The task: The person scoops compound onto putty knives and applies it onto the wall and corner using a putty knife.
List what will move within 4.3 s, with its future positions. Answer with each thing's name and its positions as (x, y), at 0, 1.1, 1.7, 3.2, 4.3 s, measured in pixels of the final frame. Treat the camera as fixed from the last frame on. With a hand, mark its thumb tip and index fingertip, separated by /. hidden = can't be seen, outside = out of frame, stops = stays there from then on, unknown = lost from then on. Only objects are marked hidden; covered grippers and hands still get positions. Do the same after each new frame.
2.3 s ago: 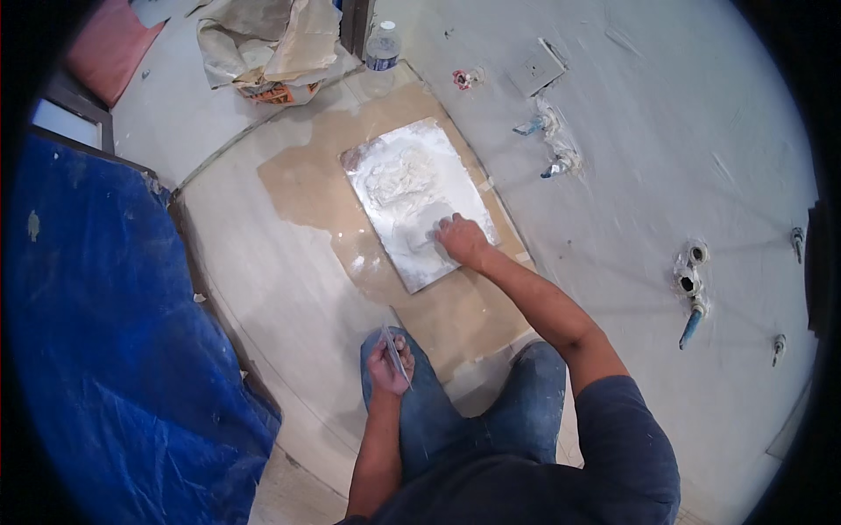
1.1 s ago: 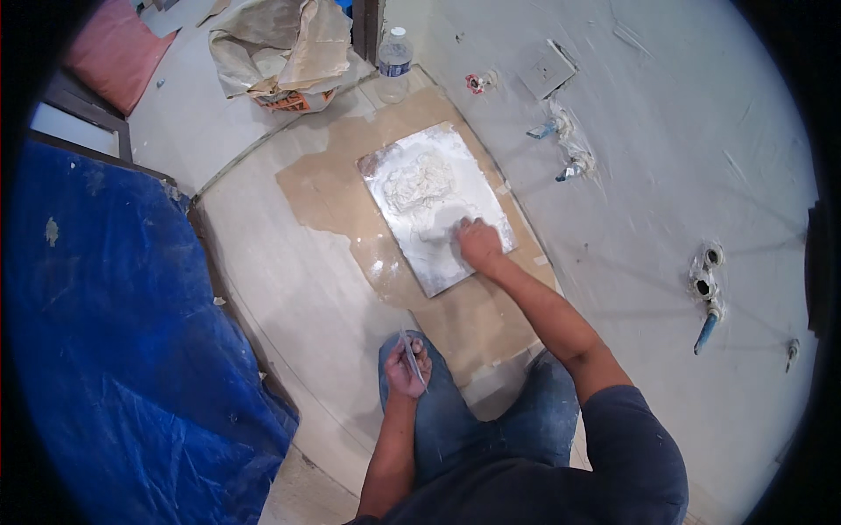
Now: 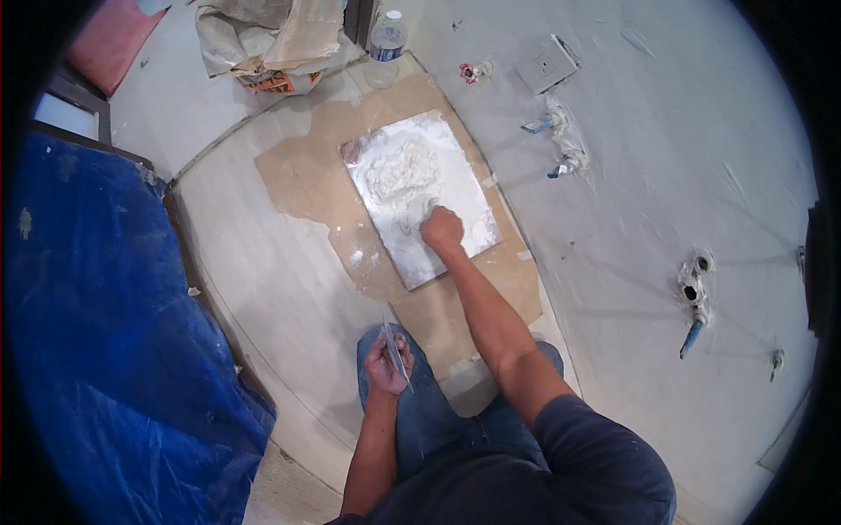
wide metal putty knife: (397, 354) (448, 212) (466, 215) (610, 405) (644, 477)
metal putty knife with dark blade: (428, 213) (521, 267) (541, 210) (642, 431) (659, 516)
left hand: (380, 335)/(392, 333) (408, 219)/(400, 211) (419, 217)/(414, 196) (609, 405)/(613, 383) (669, 464)/(666, 456)
right hand: (430, 218)/(435, 217) (518, 259)/(516, 240) (546, 238)/(540, 223) (645, 441)/(644, 425) outside/(653, 524)

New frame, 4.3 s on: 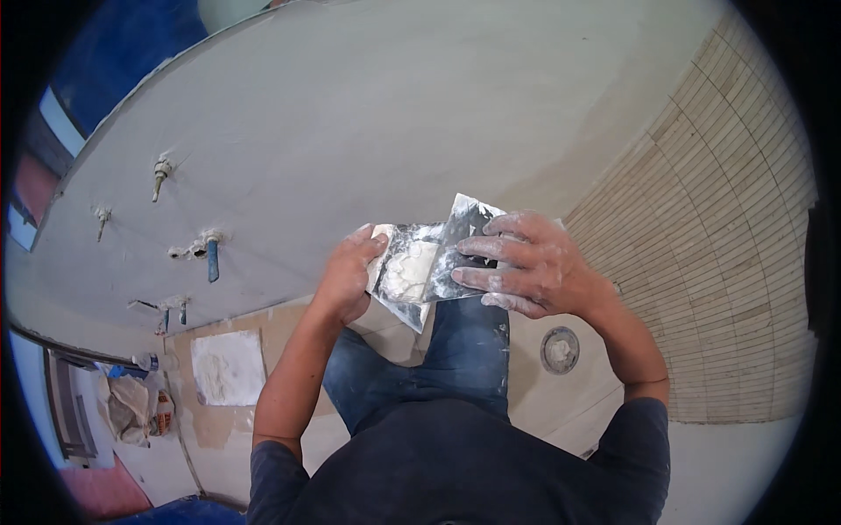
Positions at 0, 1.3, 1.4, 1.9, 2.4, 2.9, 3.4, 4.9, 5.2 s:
wide metal putty knife: (403, 270) (342, 204) (366, 199) (384, 198) (401, 195) (401, 193) (387, 198) (402, 285) (394, 294)
metal putty knife with dark blade: (467, 247) (544, 216) (547, 219) (542, 207) (588, 153) (582, 189) (540, 207) hidden (678, 0)
left hand: (380, 231)/(390, 225) (354, 164)/(354, 164) (373, 163)/(377, 166) (394, 164)/(394, 172) (410, 159)/(414, 165) (412, 156)/(410, 164) (397, 163)/(393, 168) (403, 255)/(408, 255) (389, 268)/(397, 266)
right hand: (488, 293)/(461, 274) (549, 214)/(548, 212) (553, 215)/(551, 214) (548, 200)/(545, 197) (600, 142)/(597, 140) (597, 183)/(590, 183) (549, 198)/(546, 195) unknown

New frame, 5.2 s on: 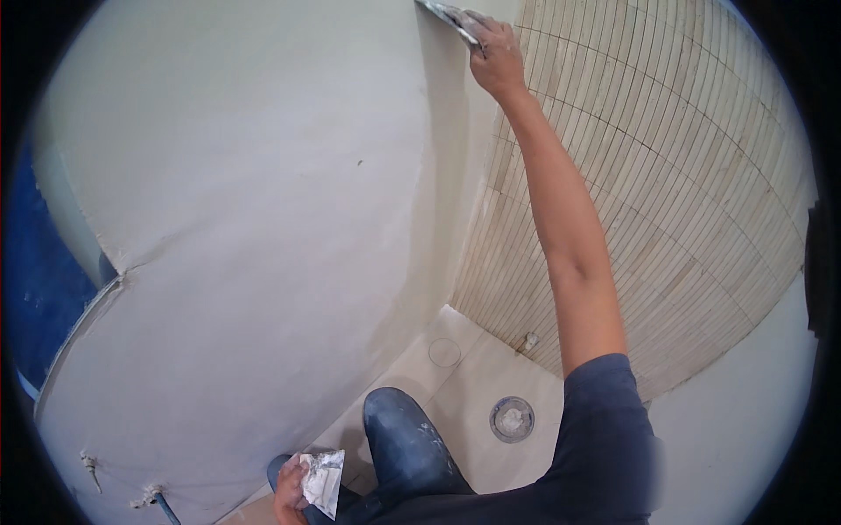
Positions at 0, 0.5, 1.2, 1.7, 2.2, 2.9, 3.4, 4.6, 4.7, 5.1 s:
wide metal putty knife: (323, 480) (318, 489) (336, 486) (323, 495) (326, 492) (325, 485) (328, 473) (329, 485) (340, 478) (328, 488)
metal putty knife with dark blade: (453, 20) (441, 187) (440, 315) (427, 189) outside (492, 76) (440, 55) (426, 233) (433, 270) (408, 325)
left hand: (304, 462)/(312, 455) (298, 469)/(303, 463) (312, 473)/(317, 465) (307, 474)/(315, 468) (307, 475)/(315, 467) (305, 470)/(313, 462) (309, 469)/(311, 459) (306, 475)/(313, 471) (319, 469)/(325, 466) (307, 474)/(311, 468)
right hand: (476, 35)/(461, 13) (450, 210)/(438, 181) (427, 309)/(423, 309) (446, 157)/(438, 156) outside (495, 80)/(500, 79) (449, 70)/(453, 61) (430, 256)/(427, 232) (425, 291)/(432, 275) (411, 325)/(412, 323)

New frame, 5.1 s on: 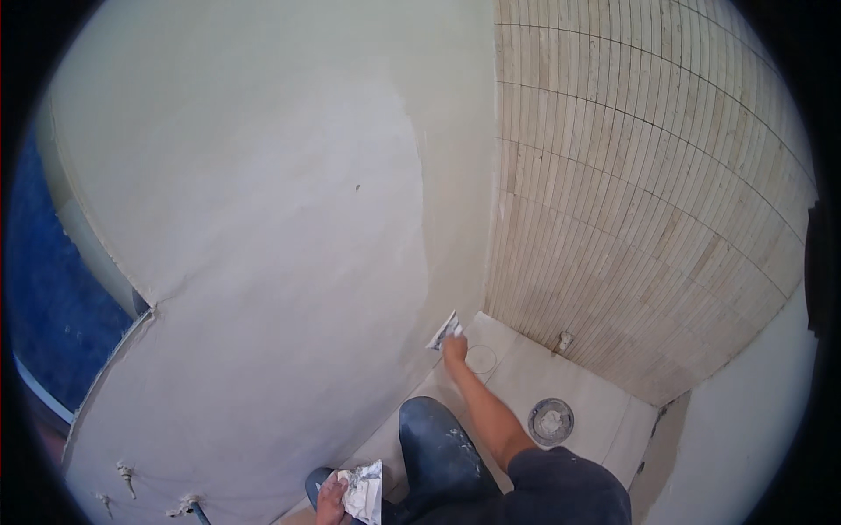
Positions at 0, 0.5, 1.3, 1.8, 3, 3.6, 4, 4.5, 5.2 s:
wide metal putty knife: (363, 492) (359, 487) (361, 475) (347, 443) (343, 456) (343, 448) (290, 458) (272, 464) (277, 461)
metal putty knife with dark blade: (445, 332) (448, 233) (337, 51) (371, 393) (351, 447) (358, 443) (459, 372) (452, 380) (436, 381)
left hand: (342, 479)/(348, 474) (340, 471)/(349, 463) (337, 463)/(344, 453) (329, 458)/(321, 447) (311, 447)/(318, 438) (309, 444)/(313, 435) (257, 430)/(265, 425) (265, 434)/(260, 434) (268, 432)/(263, 438)
right hand: (448, 332)/(450, 330) (453, 214)/(447, 218) (341, 44)/(347, 39) (400, 380)/(372, 378) (389, 466)/(361, 468) (392, 463)/(366, 465) (472, 358)/(455, 355) (453, 376)/(453, 372) (435, 379)/(437, 382)

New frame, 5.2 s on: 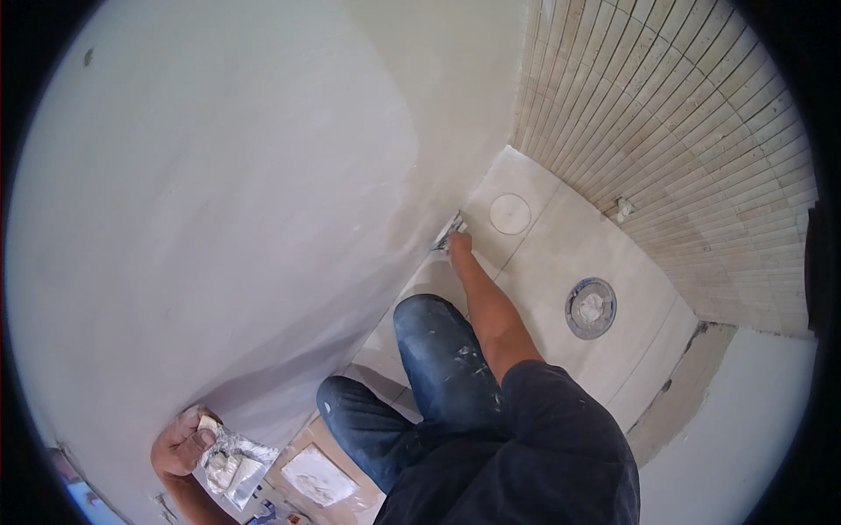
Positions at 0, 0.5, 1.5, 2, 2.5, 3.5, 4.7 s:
wide metal putty knife: (234, 462) (240, 449) (244, 450) (238, 463) (243, 449) (248, 441) (245, 451)
metal putty knife with dark blade: (451, 232) (454, 207) (485, 202) (464, 220) (462, 195) (532, 166) (477, 137)
left hand: (212, 432)/(213, 431) (217, 422)/(225, 413) (218, 427)/(225, 421) (214, 435)/(217, 434) (218, 425)/(226, 419) (223, 418)/(234, 407) (222, 426)/(232, 420)
right hand: (449, 230)/(453, 232) (457, 199)/(455, 199) (491, 194)/(489, 190) (461, 214)/(459, 215) (465, 185)/(459, 181) (539, 153)/(533, 146) (477, 125)/(474, 116)

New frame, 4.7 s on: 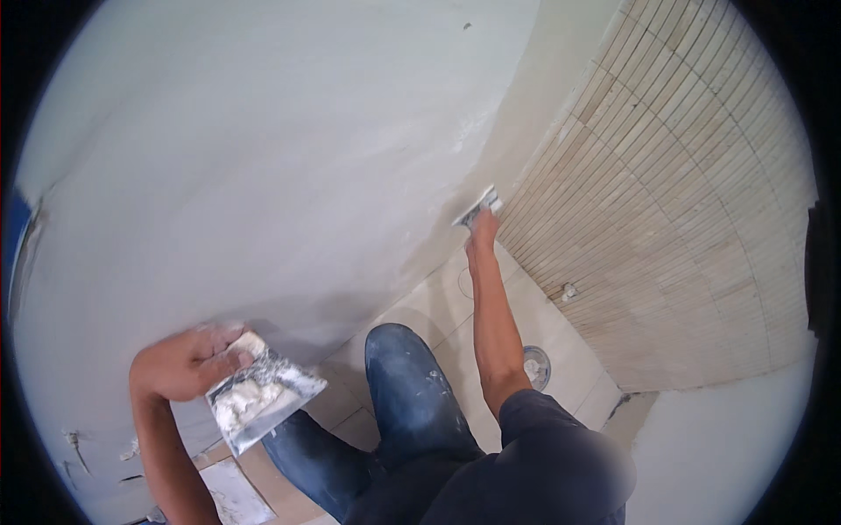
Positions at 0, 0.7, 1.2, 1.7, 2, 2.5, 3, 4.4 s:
wide metal putty knife: (260, 394) (251, 396) (252, 401) (252, 393) (268, 374) (327, 376) (327, 415) (248, 390)
metal putty knife with dark blade: (478, 209) (449, 279) (424, 283) (447, 198) (414, 266) (372, 429) (360, 427) (458, 291)
left hand: (250, 355)/(251, 357) (241, 355)/(242, 358) (239, 362)/(233, 368) (245, 354)/(245, 360) (243, 336)/(254, 330) (295, 383)/(303, 367) (286, 401)/(293, 376) (221, 339)/(231, 334)
right hand: (482, 200)/(480, 193) (453, 272)/(450, 269) (424, 275)/(420, 273) (449, 198)/(450, 200) (421, 274)/(420, 258) (391, 453)/(380, 451) (402, 438)/(366, 459) (468, 290)/(463, 280)

